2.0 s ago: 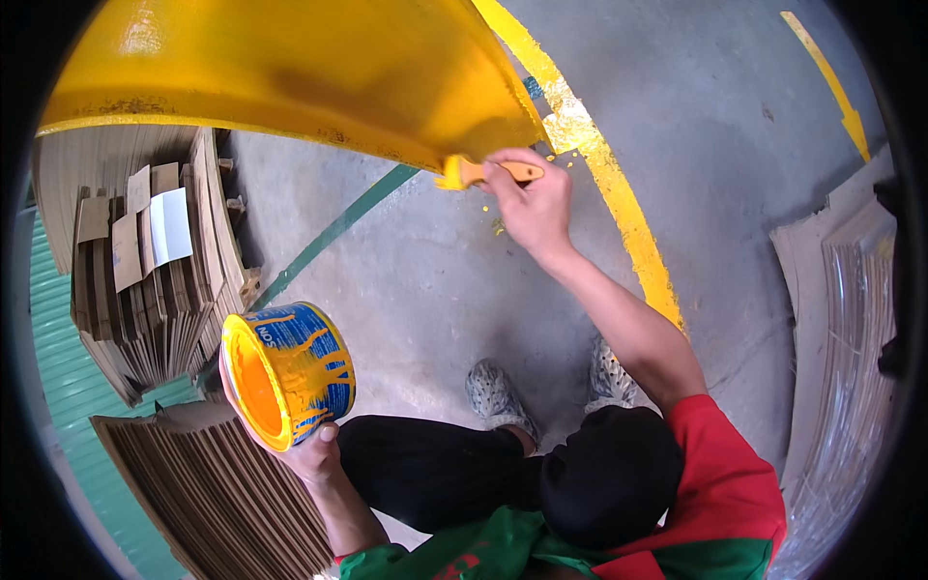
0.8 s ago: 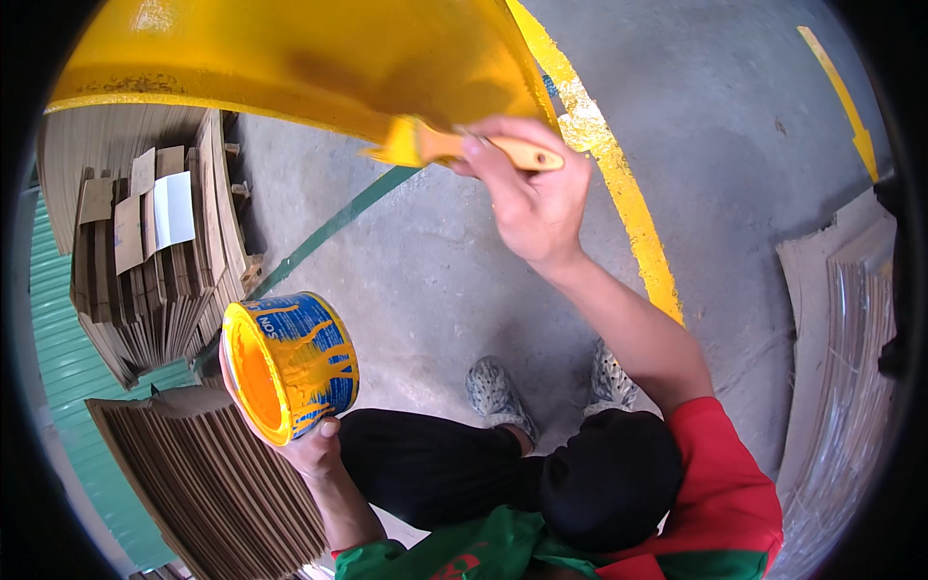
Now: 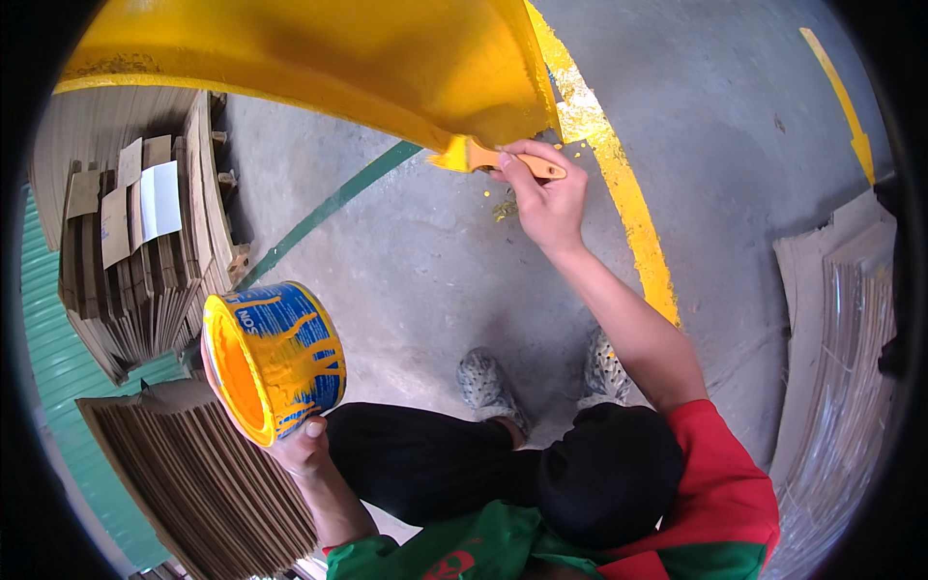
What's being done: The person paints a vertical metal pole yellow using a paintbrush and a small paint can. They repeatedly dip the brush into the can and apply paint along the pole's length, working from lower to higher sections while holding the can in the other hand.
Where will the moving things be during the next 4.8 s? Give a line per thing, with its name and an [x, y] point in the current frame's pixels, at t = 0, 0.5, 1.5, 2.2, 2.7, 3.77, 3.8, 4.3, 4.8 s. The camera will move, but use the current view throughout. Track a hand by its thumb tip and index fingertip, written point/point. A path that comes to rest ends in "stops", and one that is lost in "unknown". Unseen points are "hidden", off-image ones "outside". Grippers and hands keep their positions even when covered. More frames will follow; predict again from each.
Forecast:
paintbrush with orange handle: [487, 158] [477, 152] [504, 175] [504, 169] [502, 164] [507, 160] [507, 163] [497, 165] [506, 178]
blue can of yellow paint: [276, 361] [271, 360] [270, 360] [272, 366] [270, 365] [282, 321] [293, 319] [349, 298] [377, 294]
left hand: [294, 422]/[227, 362] [291, 421]/[224, 360] [306, 427]/[238, 367] [291, 429]/[233, 366] [295, 429]/[233, 365] [316, 374]/[217, 304] [329, 370]/[228, 299] [396, 336]/[300, 281] [423, 328]/[330, 277]
right hand: [505, 152]/[502, 148] [506, 161]/[502, 155] [514, 171]/[512, 168] [506, 168]/[515, 162] [506, 163]/[514, 161] [512, 166]/[522, 166] [513, 167]/[522, 167] [513, 169]/[519, 173] [512, 178]/[519, 175]

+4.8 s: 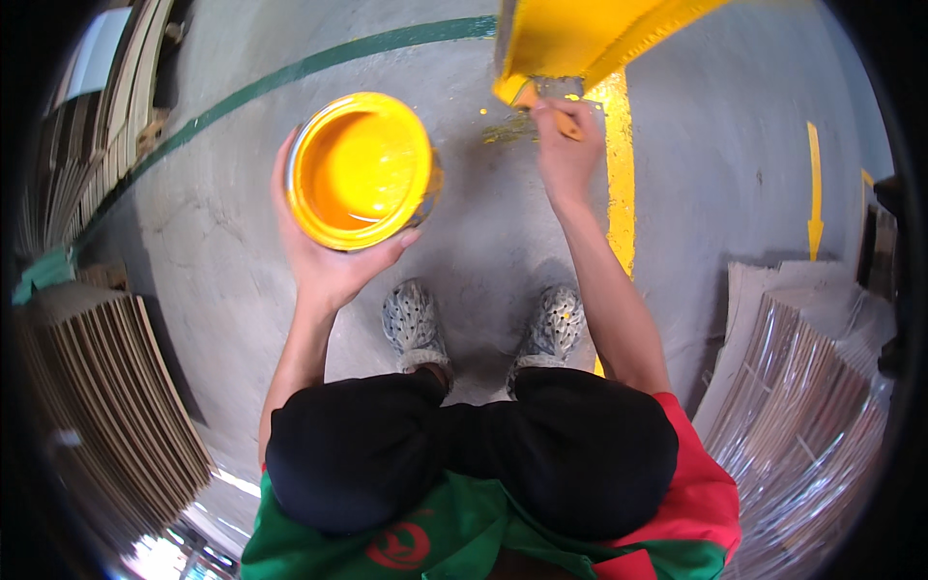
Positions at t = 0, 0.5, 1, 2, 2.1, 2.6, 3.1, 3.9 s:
paintbrush with orange handle: [532, 101] [544, 102] [528, 103] [517, 95] [521, 91] [516, 85] [557, 31] [591, 138]
blue can of yellow paint: [362, 171] [318, 161] [346, 154] [339, 213] [332, 211] [338, 213] [336, 207] [414, 216]
left hand: [413, 234]/[299, 132] [355, 210]/[253, 129] [388, 207]/[277, 113] [391, 256]/[282, 192] [386, 253]/[277, 193] [391, 257]/[279, 192] [391, 250]/[277, 181] [450, 265]/[355, 180]
right hand: [541, 104]/[547, 104] [547, 106]/[552, 100] [538, 108]/[539, 105] [541, 135]/[533, 129] [541, 135]/[532, 127] [537, 125]/[526, 115] [585, 98]/[571, 88] [592, 152]/[599, 145]

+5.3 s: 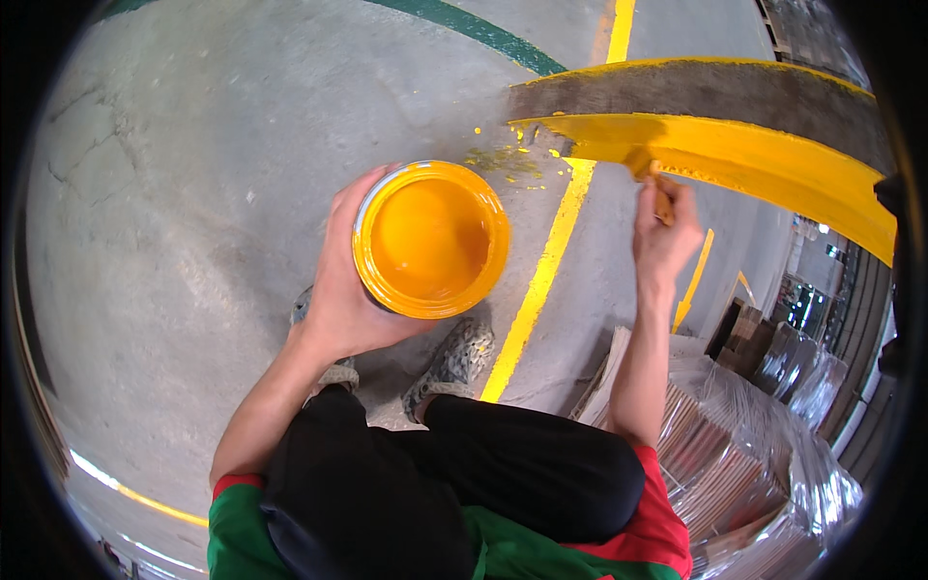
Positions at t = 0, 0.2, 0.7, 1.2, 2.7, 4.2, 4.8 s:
paintbrush with orange handle: [651, 177] [768, 216] [644, 186] [837, 322] hidden hidden hidden
blue can of yellow paint: [431, 241] [432, 244] [428, 248] [452, 223] hidden hidden hidden
left hand: [446, 305]/[384, 169] [450, 304]/[388, 172] [432, 311]/[380, 180] [463, 304]/[439, 146] unknown
right hand: [649, 183]/[660, 184] [768, 224]/[777, 230] [626, 207]/[636, 208] [817, 327]/[826, 337] unknown

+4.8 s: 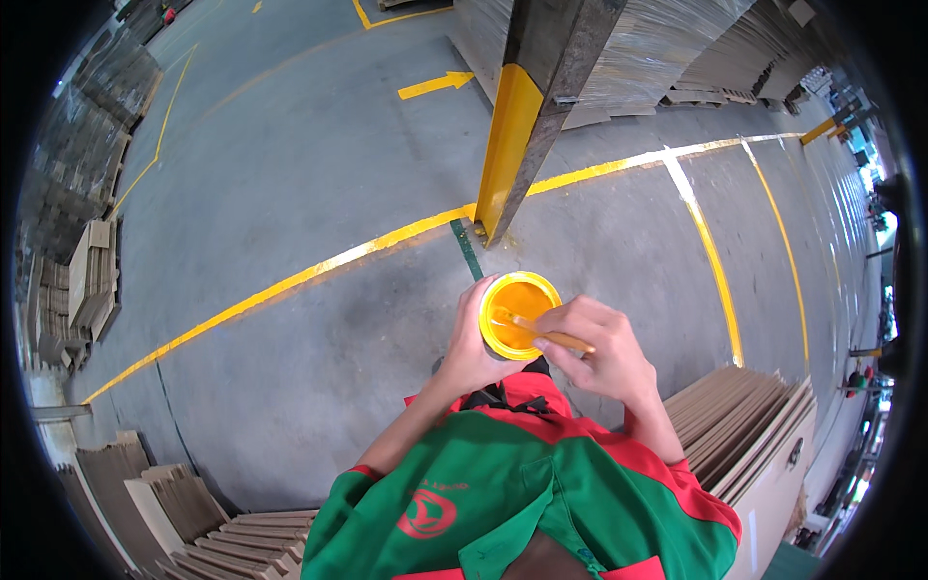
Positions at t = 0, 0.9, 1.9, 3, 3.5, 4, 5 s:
paintbrush with orange handle: [539, 329] [585, 349] [607, 357] [601, 361] [592, 366] [592, 357] [591, 358]
left hand: [533, 354]/[490, 278] [523, 369]/[499, 282] [539, 364]/[529, 285] [530, 371]/[504, 285] [528, 371]/[503, 289] [526, 369]/[499, 286] [523, 373]/[493, 287]
right hand: [545, 346]/[544, 334] [573, 359]/[583, 349] [594, 363]/[606, 347] [586, 370]/[598, 357] [578, 374]/[589, 360] [578, 366]/[587, 349] [587, 363]/[591, 349]

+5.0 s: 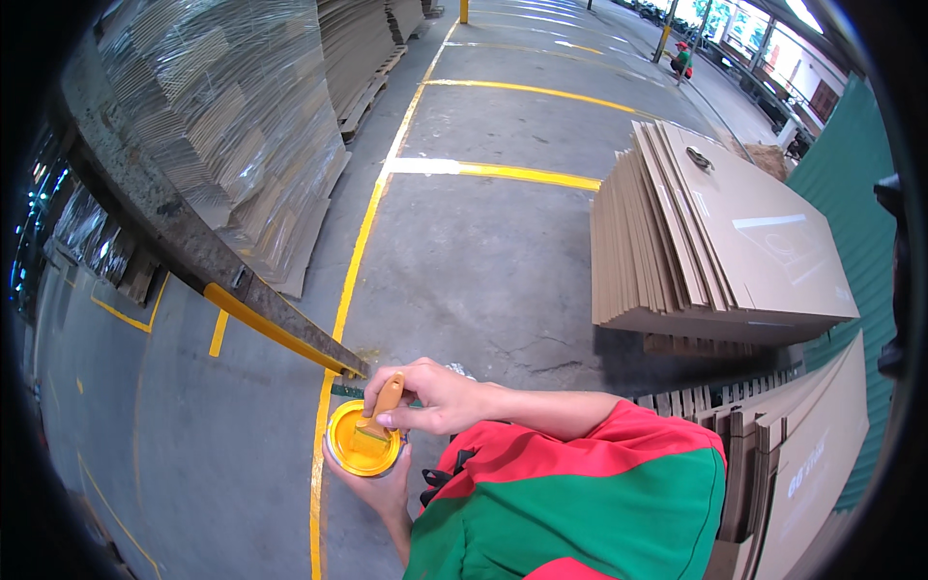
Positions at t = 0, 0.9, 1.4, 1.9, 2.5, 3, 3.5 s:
paintbrush with orange handle: [381, 412] [387, 414] [376, 406] [384, 427] [395, 411] [379, 409] [377, 393]
right hand: [381, 419]/[375, 407] [397, 405]/[386, 390] [383, 402]/[369, 389] [428, 423]/[409, 436] [435, 410]/[426, 415] [382, 393]/[383, 379] [392, 381]/[389, 366]

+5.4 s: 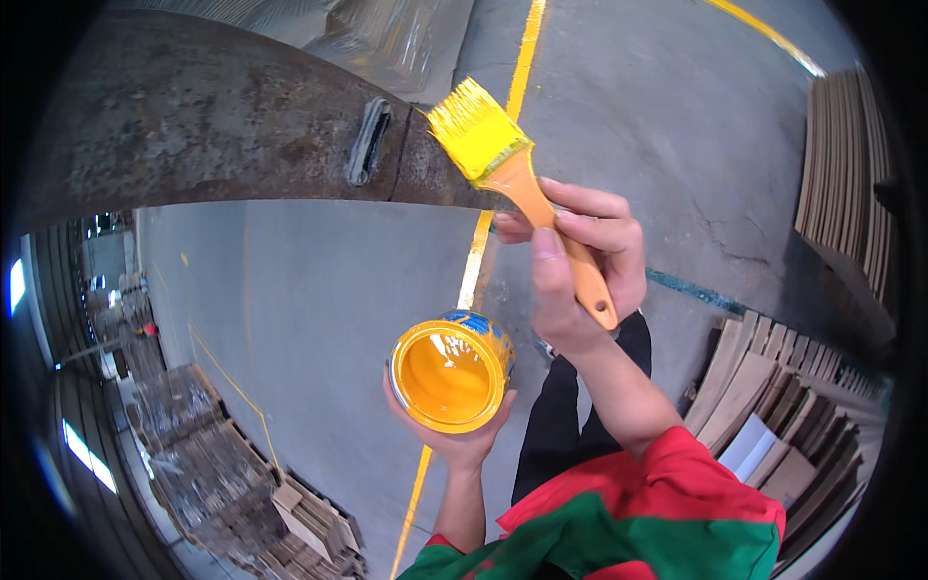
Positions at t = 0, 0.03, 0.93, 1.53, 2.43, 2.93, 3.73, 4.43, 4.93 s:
paintbrush with orange handle: [519, 186] [514, 185] [493, 185] [488, 262] [473, 221] [476, 222] [482, 269] [504, 223] [495, 264]
blue can of yellow paint: [451, 371] [449, 372] [435, 370] [431, 372] [428, 377] stops
left hand: [516, 397]/[387, 363] [513, 398]/[386, 359] [495, 403]/[369, 357] [488, 404]/[365, 360] stops
right hand: [550, 233]/[568, 215] [539, 233]/[558, 217] [512, 230]/[530, 215] [508, 302]/[528, 283] [495, 260]/[509, 243] [489, 261]/[504, 250] [500, 311]/[515, 295] [521, 277]/[543, 261] [512, 313]/[532, 295]

